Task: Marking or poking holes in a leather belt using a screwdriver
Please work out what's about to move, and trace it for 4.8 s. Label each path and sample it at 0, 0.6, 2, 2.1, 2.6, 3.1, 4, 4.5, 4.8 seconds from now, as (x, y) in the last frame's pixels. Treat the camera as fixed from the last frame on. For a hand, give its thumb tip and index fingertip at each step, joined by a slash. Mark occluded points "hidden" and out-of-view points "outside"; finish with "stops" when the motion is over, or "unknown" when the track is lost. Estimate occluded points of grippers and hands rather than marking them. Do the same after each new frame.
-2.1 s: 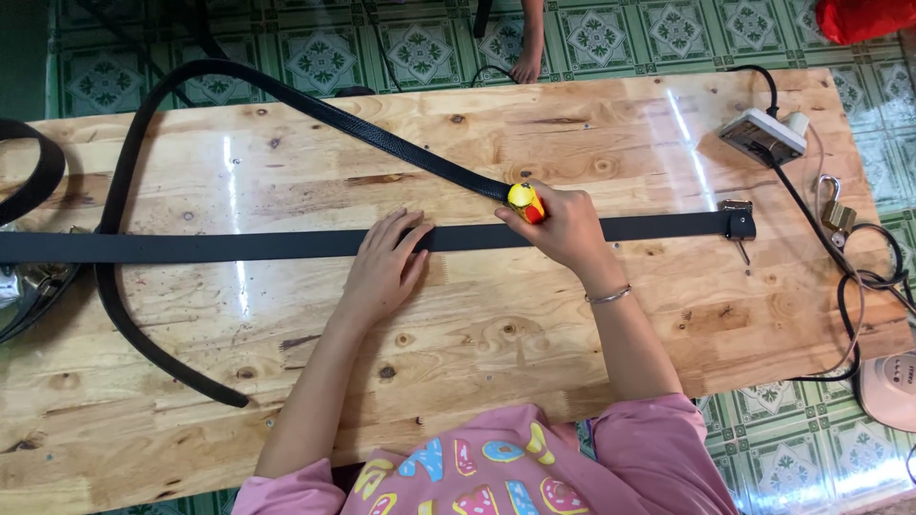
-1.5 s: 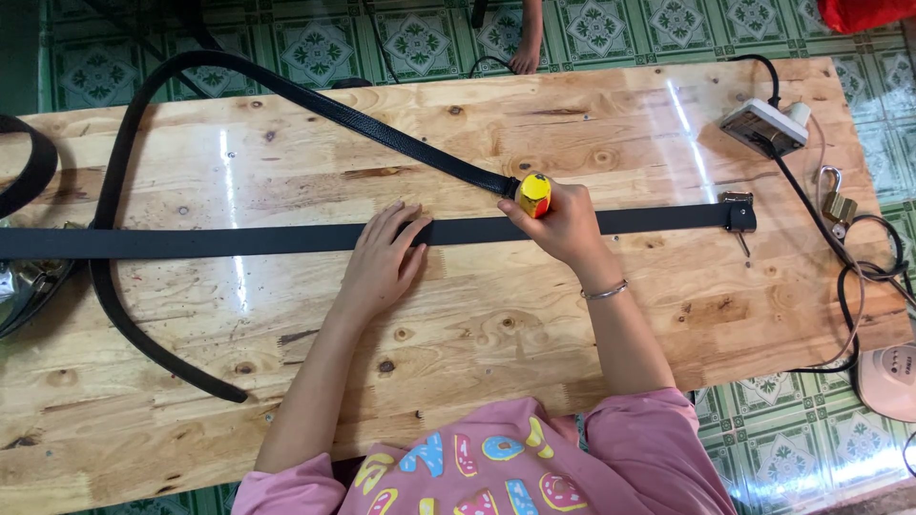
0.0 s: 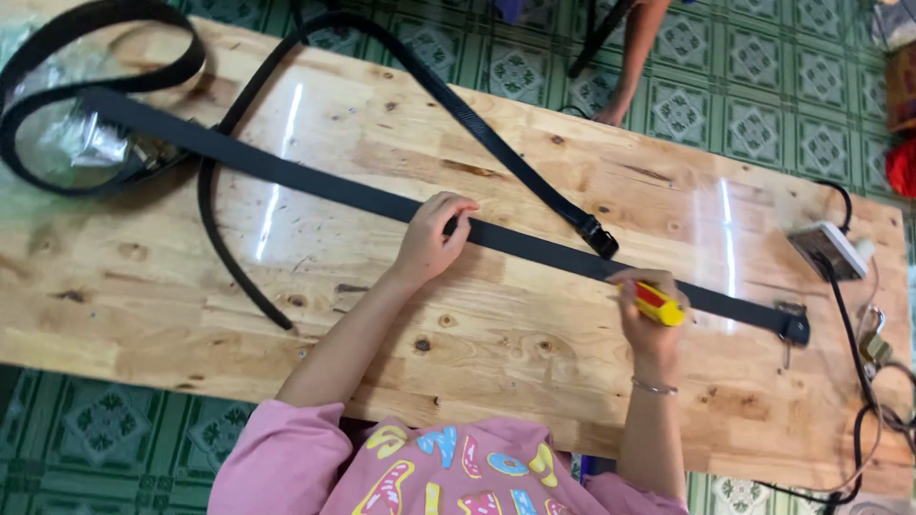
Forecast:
yellow and red screwdriver: (651, 300) (600, 283) (525, 232) (514, 203) (533, 209) (486, 210) (519, 236) (545, 237) (545, 238)
left hand: (468, 214)/(480, 210) (494, 256)/(486, 224) (459, 241)/(433, 206) (460, 242)/(434, 207) (457, 244)/(435, 209) (456, 241)/(441, 208) stops
right hand: (624, 279)/(622, 280) (593, 288)/(606, 273) (503, 216)/(509, 227) (477, 192)/(492, 211) (513, 190)/(509, 207) (457, 209)/(477, 225) (494, 219)/(485, 226) (544, 217)/(530, 228) (541, 220)/(529, 229)

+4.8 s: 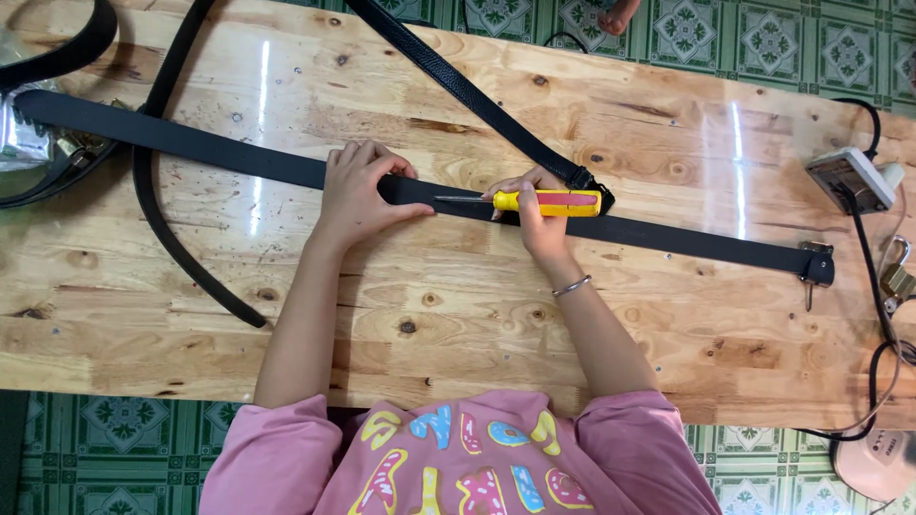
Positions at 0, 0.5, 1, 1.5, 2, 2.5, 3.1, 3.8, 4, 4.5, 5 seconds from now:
yellow and red screwdriver: (525, 202) (531, 202) (541, 205) (546, 208) (556, 204) (570, 203) (533, 179) (521, 228) (559, 273) (604, 308) (614, 299)
smooth black leather belt with pin buckle: (425, 195) (425, 192) (429, 195) (427, 195) (430, 197) (433, 198) (425, 197) (420, 200) (453, 214) (527, 221) (591, 246)
left hand: (429, 213)/(410, 179) (429, 213)/(408, 179) (428, 213)/(409, 179) (429, 213)/(408, 179) (428, 215)/(408, 181) (428, 215)/(408, 181) (429, 212)/(409, 180) (429, 213)/(411, 179) (459, 226)/(446, 194) (503, 235)/(487, 208) (529, 253)/(519, 227)
right hand: (520, 181)/(507, 192) (530, 180)/(516, 192) (541, 185)/(528, 196) (546, 185)/(530, 197) (556, 184)/(543, 197) (571, 185)/(558, 195) (495, 172)/(494, 189) (515, 251)/(509, 221) (569, 296)/(539, 265) (610, 355)/(582, 311) (649, 344)/(596, 292)

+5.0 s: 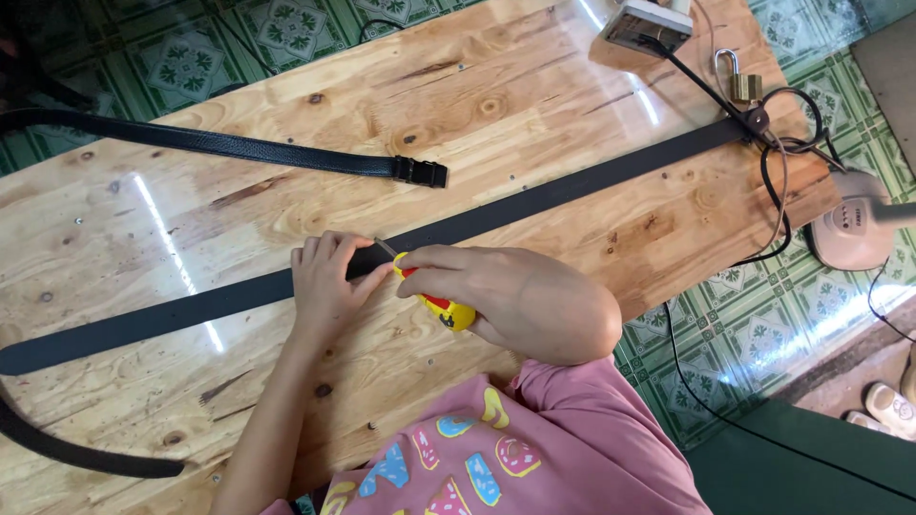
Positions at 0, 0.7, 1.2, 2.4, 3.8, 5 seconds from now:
yellow and red screwdriver: (429, 289) (339, 288) (259, 334) (93, 317) (66, 326) (89, 324)
smooth black leather belt with pin buckle: (398, 246) (355, 270) (313, 292) (307, 290) (298, 284) (302, 281)
left hand: (392, 265)/(369, 247) (52, 315)/(44, 298) (28, 355)/outside (14, 331)/(75, 300) stops
right hand: (485, 310)/(408, 293) (443, 312)/(323, 313) (335, 332)/(264, 363) (92, 348)/(37, 300) (86, 331)/(49, 317) (112, 336)/(50, 312)

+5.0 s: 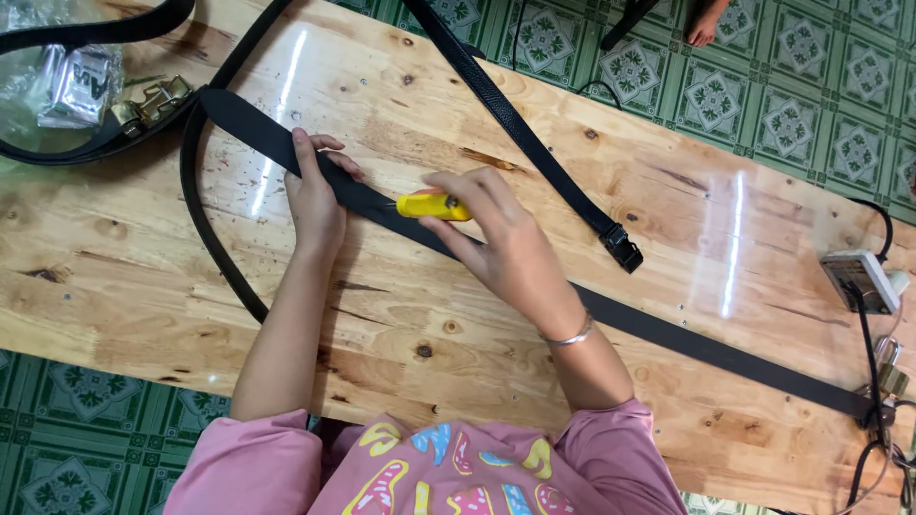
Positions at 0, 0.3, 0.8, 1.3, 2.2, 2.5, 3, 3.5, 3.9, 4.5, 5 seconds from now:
yellow and red screwdriver: (425, 206) (460, 222) (465, 219) (442, 207) (461, 209) (440, 216) (431, 227) (444, 224) (441, 236) (420, 234) (425, 203)
left hand: (296, 132)/(337, 146) (298, 131)/(337, 146) (324, 133)/(339, 145) (315, 141)/(326, 119) (328, 151)/(341, 170) (327, 152)/(341, 172) (328, 152)/(340, 170) (327, 152)/(340, 169) (326, 151)/(338, 169) (327, 151)/(342, 169) (326, 146)/(338, 162)
right hand: (421, 223)/(420, 180) (457, 235)/(451, 199) (464, 229)/(459, 191) (433, 228)/(417, 190) (438, 206)/(463, 170) (439, 230)/(416, 174) (435, 246)/(414, 187) (440, 238)/(429, 183) (431, 250)/(427, 215) (414, 250)/(407, 216) (412, 209)/(417, 154)

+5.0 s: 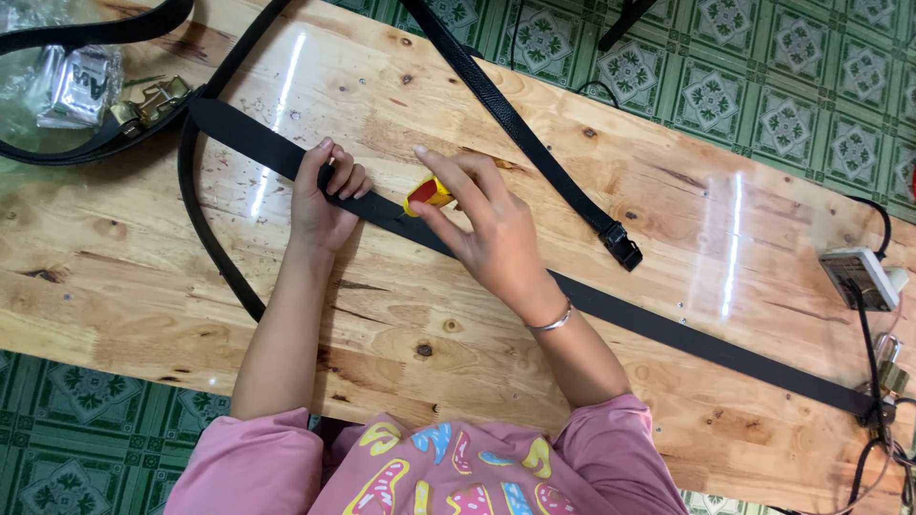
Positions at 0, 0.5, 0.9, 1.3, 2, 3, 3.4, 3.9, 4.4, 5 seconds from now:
yellow and red screwdriver: (425, 197) (425, 195) (438, 188) (438, 186) (438, 196) (421, 218) (418, 223) (422, 213) (429, 210) (421, 213)
left hand: (326, 143)/(338, 159) (333, 142)/(348, 145) (352, 150)/(364, 150) (352, 159)/(358, 166) (332, 140)/(350, 155) (354, 149)/(369, 164) stops
right hand: (413, 204)/(418, 149) (422, 208)/(419, 156) (431, 200)/(429, 156) (428, 200)/(427, 156) (448, 211)/(421, 145) (408, 238)/(397, 177) (411, 243)/(400, 185) (417, 233)/(395, 186) (423, 230)/(417, 179) (417, 230)/(400, 186)

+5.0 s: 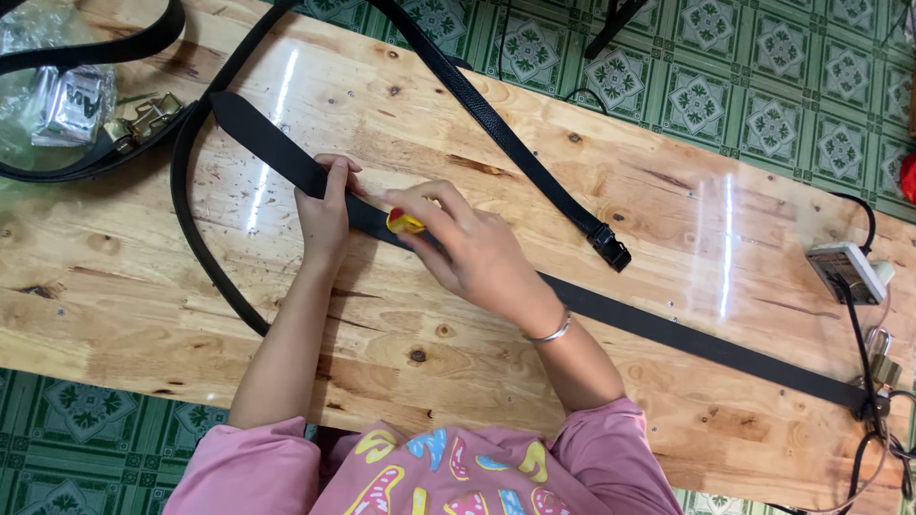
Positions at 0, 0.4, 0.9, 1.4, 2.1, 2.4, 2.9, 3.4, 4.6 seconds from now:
yellow and red screwdriver: (405, 220) (394, 236) (394, 253) (403, 227) (401, 228) (408, 251) (420, 232) (412, 223) (397, 220)
left hand: (343, 161)/(356, 174) (342, 161)/(355, 174) (340, 161)/(354, 172) (342, 162)/(356, 173) (341, 160)/(352, 172) (340, 160)/(353, 173) (340, 159)/(353, 172) (339, 158)/(350, 170) (293, 162)/(329, 166)
right hand: (402, 236)/(384, 194) (391, 250)/(366, 207) (383, 257)/(361, 226) (386, 243)/(362, 216) (384, 249)/(371, 189) (423, 264)/(382, 216) (414, 252)/(419, 212) (407, 243)/(416, 205) (391, 239)/(392, 194)

